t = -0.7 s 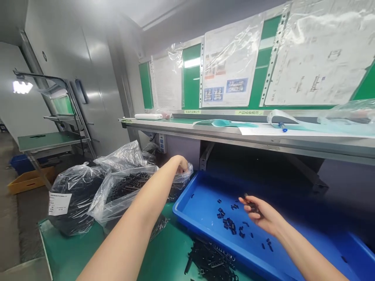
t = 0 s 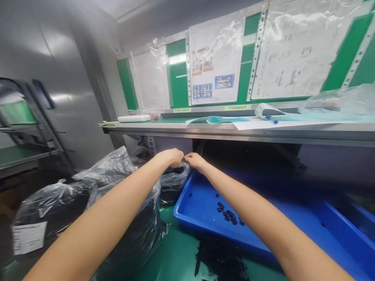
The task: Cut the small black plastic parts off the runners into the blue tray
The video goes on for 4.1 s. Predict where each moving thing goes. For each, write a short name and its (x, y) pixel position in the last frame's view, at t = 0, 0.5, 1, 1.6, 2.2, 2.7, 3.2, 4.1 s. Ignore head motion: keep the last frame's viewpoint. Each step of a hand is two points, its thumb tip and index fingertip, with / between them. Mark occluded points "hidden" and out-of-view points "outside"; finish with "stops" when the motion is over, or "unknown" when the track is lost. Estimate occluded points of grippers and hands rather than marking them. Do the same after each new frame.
handful of small black parts: hidden (221, 208) (224, 207) (227, 203) (229, 200) (230, 203) (230, 191) (225, 185)
handful of small black parts: hidden (233, 215) (268, 213) (278, 201) (288, 220) (300, 221) (303, 221) (314, 228)
left hand: (182, 168)/(181, 165) (225, 209)/(224, 206) (229, 213)/(227, 212) (235, 205)/(233, 203) (237, 195)/(238, 199) (234, 203)/(238, 202) (237, 189)/(237, 192) (234, 183)/(234, 187)
right hand: (181, 159)/(182, 159) (230, 215)/(228, 211) (259, 214)/(257, 213) (266, 198)/(265, 198) (275, 217)/(273, 218) (287, 204)/(280, 207) (294, 204)/(286, 206) (290, 214)/(286, 216)

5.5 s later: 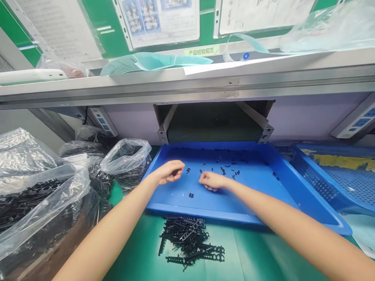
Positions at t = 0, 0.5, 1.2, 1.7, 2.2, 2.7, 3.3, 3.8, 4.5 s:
blue plastic tray: (230, 180) (230, 180) (230, 180) (216, 187) (219, 175) (214, 192) (217, 188) (233, 190) (233, 190)
handful of small black parts: (175, 173) (188, 191) hidden hidden hidden hidden hidden (205, 254) (204, 263)
left hand: (188, 168)/(186, 174) (195, 191)/(194, 192) (172, 206)/(176, 198) (163, 196)/(164, 193) (155, 164)/(158, 161) (166, 210)/(164, 205) (168, 219)/(169, 212) (200, 224)/(204, 238) (182, 245)/(199, 219)
right hand: (196, 181)/(196, 181) (183, 167)/(184, 164) (276, 209)/(275, 205) (300, 215)/(305, 216) (306, 174)/(305, 167) (292, 231)/(291, 221) (286, 233)/(287, 228) (207, 216)/(203, 220) outside/(236, 253)

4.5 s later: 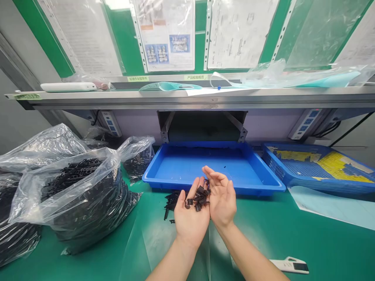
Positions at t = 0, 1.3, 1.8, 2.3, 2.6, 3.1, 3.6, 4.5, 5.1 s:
white utility knife: (286, 266) (286, 266) (286, 266) (286, 266) (286, 266) (286, 266) (286, 266) (256, 252) (216, 263)
pile of black plastic runners: (173, 203) (173, 203) (173, 203) (173, 203) (173, 203) (192, 210) (195, 223) (194, 217) (192, 222)
handful of small black parts: (198, 198) (202, 205) (136, 139) hidden hidden hidden hidden hidden hidden
right hand: (230, 179)/(212, 176) (210, 189)/(200, 183) (231, 197)/(221, 195) (231, 224)/(226, 222) (202, 195)/(202, 195) (191, 191)/(191, 191) (199, 199)/(197, 200) (256, 259)/(252, 255) outside/(206, 256)

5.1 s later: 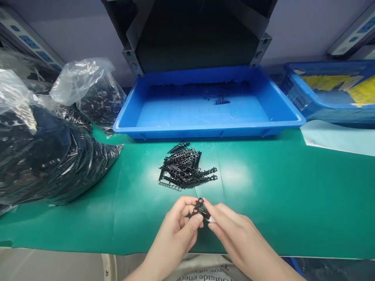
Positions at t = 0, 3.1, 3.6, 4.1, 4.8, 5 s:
white utility knife: (211, 219) hidden hidden (212, 171) (261, 214) (243, 219)
bunch of black plastic runners: (199, 209) hidden hidden (177, 201) (193, 208) (196, 210)

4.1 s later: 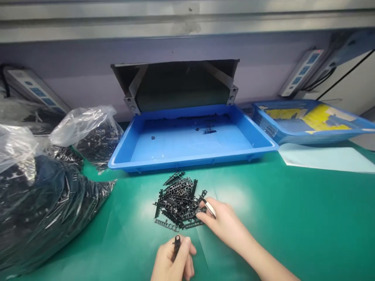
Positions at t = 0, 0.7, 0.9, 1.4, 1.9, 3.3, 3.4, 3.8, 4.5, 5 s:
white utility knife: (210, 208) (223, 245) (219, 257) (214, 259) (210, 260) (209, 253) (209, 254) (208, 254) (217, 208) (228, 234)
bunch of black plastic runners: (177, 245) (195, 251) (198, 254) (195, 255) (191, 257) (187, 249) (187, 250) (188, 249) (185, 251) (196, 240)
left hand: (191, 234)/(194, 249) (209, 248)/(207, 244) (207, 253)/(206, 252) (205, 249)/(204, 256) (204, 249)/(202, 261) (199, 247)/(198, 256) (199, 246)/(198, 255) (202, 243)/(197, 253) (197, 243)/(193, 262) (214, 241)/(209, 248)
right hand: (200, 213)/(199, 213) (223, 245)/(207, 229) (224, 261)/(205, 247) (219, 262)/(203, 240) (215, 266)/(199, 244) (212, 257)/(195, 239) (212, 258)/(196, 238) (212, 257)/(197, 238) (215, 212)/(212, 206) (218, 233)/(211, 230)

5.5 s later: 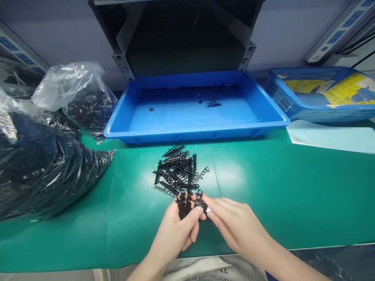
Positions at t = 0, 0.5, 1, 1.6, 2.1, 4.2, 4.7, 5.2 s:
white utility knife: (209, 210) (207, 211) (205, 211) (204, 202) (212, 174) hidden hidden (156, 173)
bunch of black plastic runners: (188, 204) (186, 204) (185, 204) (180, 203) (147, 205) (152, 202) hidden hidden
left hand: (202, 202)/(201, 214) (199, 203)/(198, 213) (198, 204)/(195, 214) (193, 200)/(190, 212) (165, 197)/(161, 210) (162, 198)/(157, 200) unknown
right hand: (212, 213)/(198, 198) (211, 213)/(197, 200) (208, 213)/(196, 200) (207, 203)/(198, 187) (198, 174)/(210, 183) unknown

